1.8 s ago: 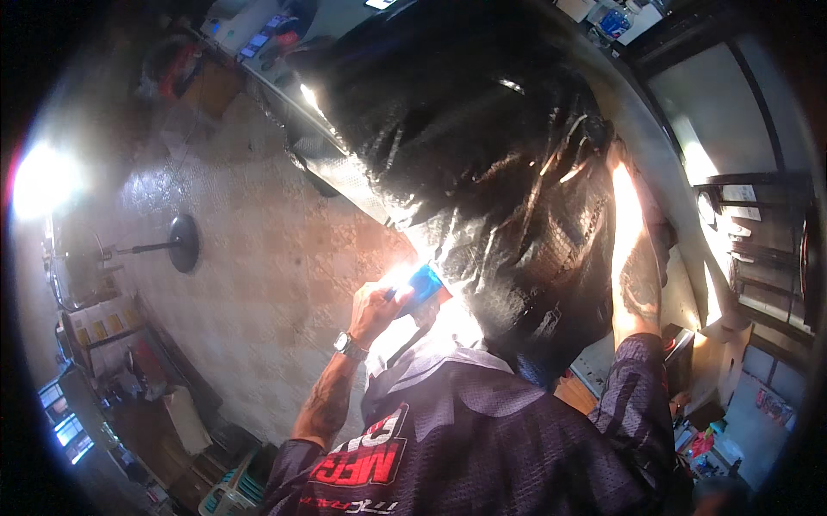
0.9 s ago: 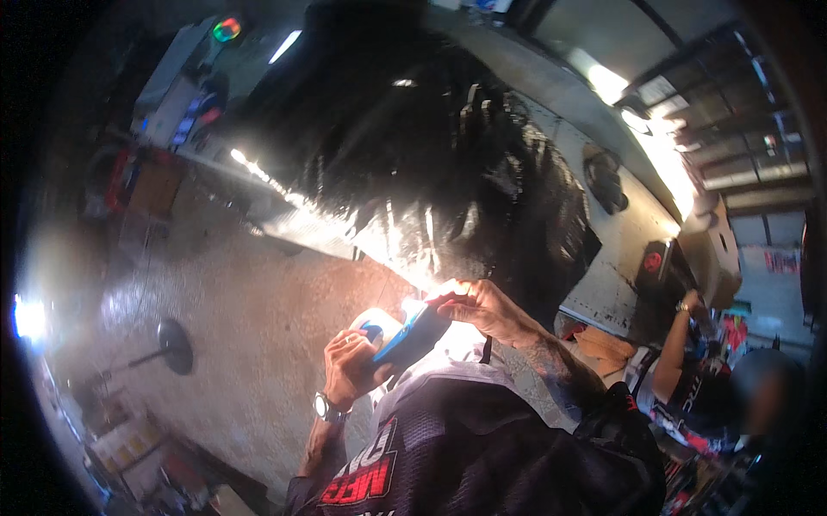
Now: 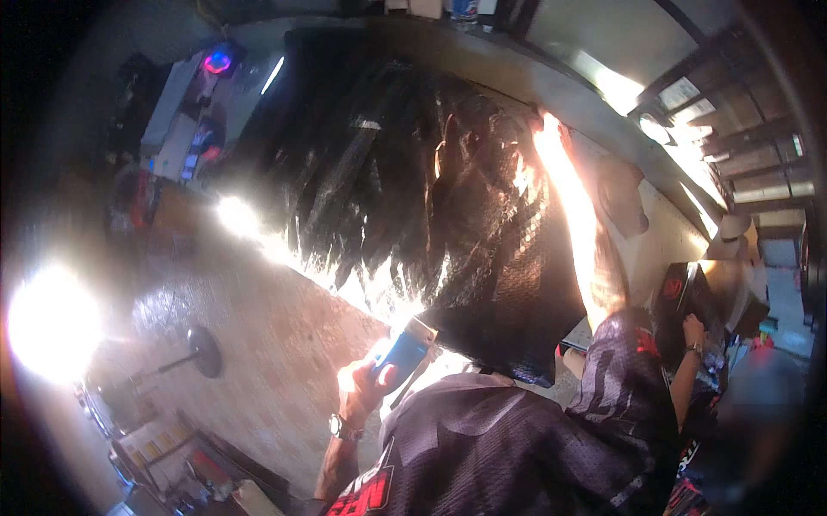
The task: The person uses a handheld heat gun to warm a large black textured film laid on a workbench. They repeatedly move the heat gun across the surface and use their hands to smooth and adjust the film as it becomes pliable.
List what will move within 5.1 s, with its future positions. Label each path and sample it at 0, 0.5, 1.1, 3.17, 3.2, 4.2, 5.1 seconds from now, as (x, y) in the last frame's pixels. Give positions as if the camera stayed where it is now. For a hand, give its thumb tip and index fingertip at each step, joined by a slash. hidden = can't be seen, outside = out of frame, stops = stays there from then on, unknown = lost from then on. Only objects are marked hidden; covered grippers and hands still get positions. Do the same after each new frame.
blue tape dispenser: (404, 355) (379, 367) (375, 377) (417, 359) (416, 358) (430, 428) (448, 380)
large black bubble-wrapped package: (407, 200) (400, 215) (380, 221) (411, 228) (412, 228) (426, 237) (409, 221)
left hand: (395, 365)/(377, 369) (377, 373)/(373, 371) (370, 377)/(369, 381) (417, 359)/(409, 367) (414, 358)/(407, 366) (425, 444)/(397, 445) (438, 404)/(424, 403)
right hand: (522, 118)/(531, 109) (520, 127)/(516, 112) (520, 149)/(527, 129) (517, 133)/(515, 117) (518, 132)/(517, 117) (578, 244)/(573, 243) (546, 170)/(545, 155)

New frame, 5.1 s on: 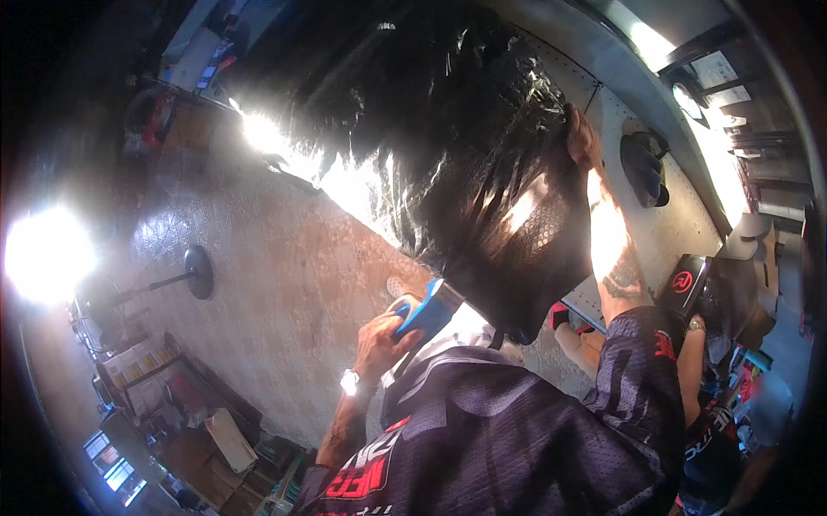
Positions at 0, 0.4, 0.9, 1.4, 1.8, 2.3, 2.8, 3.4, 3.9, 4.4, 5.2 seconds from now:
blue tape dispenser: (430, 310) (424, 287) (350, 269) (220, 53) hidden hidden hidden hidden (233, 44) stops
large black bubble-wrapped package: (420, 142) (429, 155) (418, 128) (384, 87) (385, 85) (436, 114) (405, 130) (507, 165) (343, 214) (366, 304) (332, 283)
left hand: (415, 336)/(400, 334) (418, 297)/(407, 306) (346, 278)/(345, 294) (220, 69)/(214, 76) (274, 39)/(269, 38) (302, 7)/outside (216, 47)/(222, 36) (252, 195)/(258, 194) (261, 146)/(271, 113) (298, 181)/(306, 178) (235, 268)/(239, 239)
right hand: (571, 116)/(572, 103) (603, 130)/(599, 112) (577, 122)/(574, 106) (588, 216)/(610, 207) (501, 311)/(513, 312) (498, 304)/(499, 276) (512, 327)/(519, 303) (540, 438)/(576, 406) (293, 331)/(359, 314) (351, 442)/(402, 431) (464, 372)/(495, 353)

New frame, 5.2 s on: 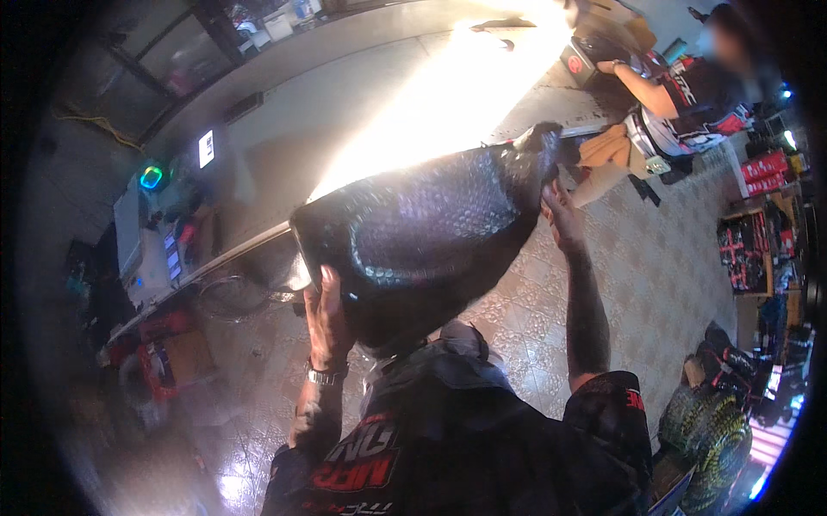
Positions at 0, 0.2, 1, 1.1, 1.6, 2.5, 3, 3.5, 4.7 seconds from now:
large black bubble-wrapped package: (420, 239) (432, 202) (547, 200) (541, 189) (440, 64) outside outside (361, 13) (378, 18)
left hand: (342, 282)/(326, 260) (349, 250)/(369, 244) (428, 189)/(410, 168) (392, 165)/(385, 152) (223, 88)/(216, 75) outside (250, 3)/outside (304, 8)/outside outside
right hand: (548, 198)/(547, 181) (530, 269)/(550, 248) (621, 254)/(623, 239) (638, 232)/(637, 218) (610, 32)/(603, 21) outside outside (424, 49)/(413, 5) (432, 56)/(424, 14)

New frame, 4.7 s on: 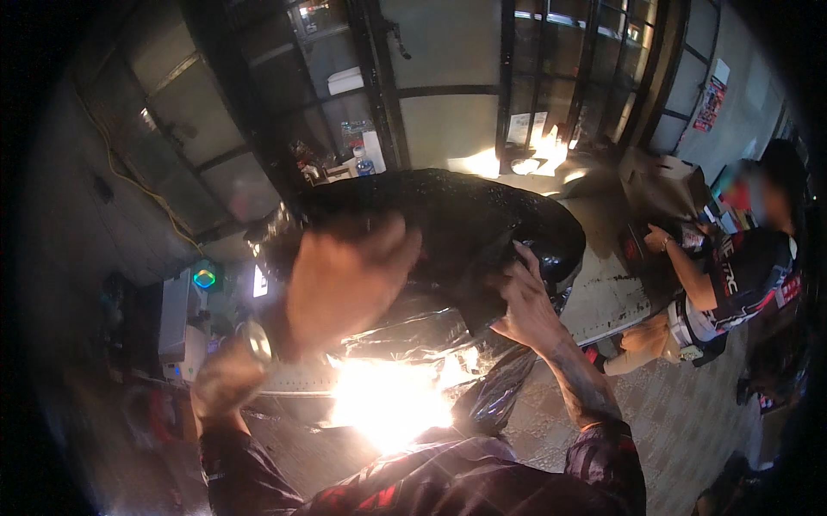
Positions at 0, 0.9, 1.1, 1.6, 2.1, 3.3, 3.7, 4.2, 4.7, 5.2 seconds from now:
large black bubble-wrapped package: (433, 297) (425, 303) (426, 304) (416, 293) (423, 289) (425, 288) (425, 316) (425, 320) (416, 324) (409, 302)
left hand: (388, 269)/(401, 237) (391, 315)/(391, 296) (407, 308)/(404, 281) (422, 300)/(406, 278) (330, 224)/(320, 188) (402, 217)/(399, 176) (408, 262)/(404, 247) (398, 303)/(396, 275) (407, 291)/(410, 272) (275, 327)/(260, 319)
right hand: (483, 319)/(482, 282) (458, 339)/(453, 294) (440, 310)/(461, 284) (439, 316)/(440, 267) (434, 296)/(449, 276) (418, 301)/(431, 280) (419, 294)/(434, 280) (430, 292)/(435, 246) (438, 281)/(445, 275) (476, 273)/(482, 259)

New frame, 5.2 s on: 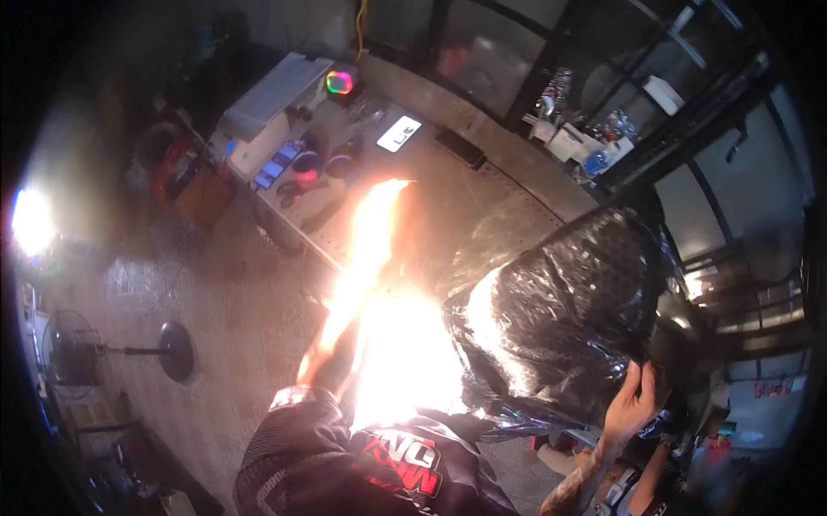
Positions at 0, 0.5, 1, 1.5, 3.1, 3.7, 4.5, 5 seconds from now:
blue tape dispenser: (341, 163) (346, 161) (426, 187) (697, 322) hidden (490, 379) (501, 405) (474, 387)
large black bubble-wrapped package: (562, 322) (582, 328) (561, 318) (575, 376) (577, 361) (566, 342) (572, 354) (569, 344)
left hand: (413, 213)/(405, 190) (355, 177)/(350, 167) (341, 163)/(339, 173) (730, 311)/(694, 290) (517, 365)/(495, 365) (474, 382)/(452, 396) (513, 382)/(495, 377) (476, 388)/(457, 397)
right hand: (634, 366)/(643, 359) (640, 380)/(649, 375) (620, 358)/(631, 355) (621, 338)/(632, 328) (608, 313)/(637, 280) (598, 303)/(626, 273) (595, 303)/(627, 273) (598, 311)/(626, 285)

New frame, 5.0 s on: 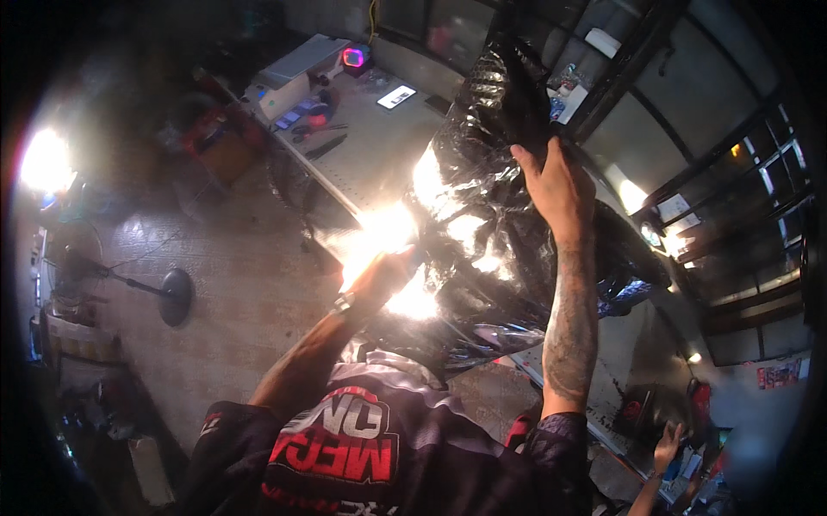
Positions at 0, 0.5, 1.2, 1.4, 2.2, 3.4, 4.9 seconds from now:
blue tape dispenser: (411, 239) (426, 281) (481, 314) (461, 315) (481, 281) (474, 274) (431, 263)
large black bubble-wrapped package: (510, 219) (510, 195) (510, 195) (504, 208) (528, 223) (522, 224) (511, 230)
left hand: (416, 248)/(402, 268) (383, 304)/(380, 282) (428, 333)/(452, 292) (417, 338)/(432, 319) (457, 281)/(435, 296) (484, 268)/(466, 298) (440, 260)/(428, 261)
right hand: (514, 152)/(550, 149) (531, 210)/(545, 171) (646, 167)/(638, 168) (586, 230)/(583, 223) (559, 189)/(582, 193) (538, 201)/(574, 167) (473, 294)/(470, 258)

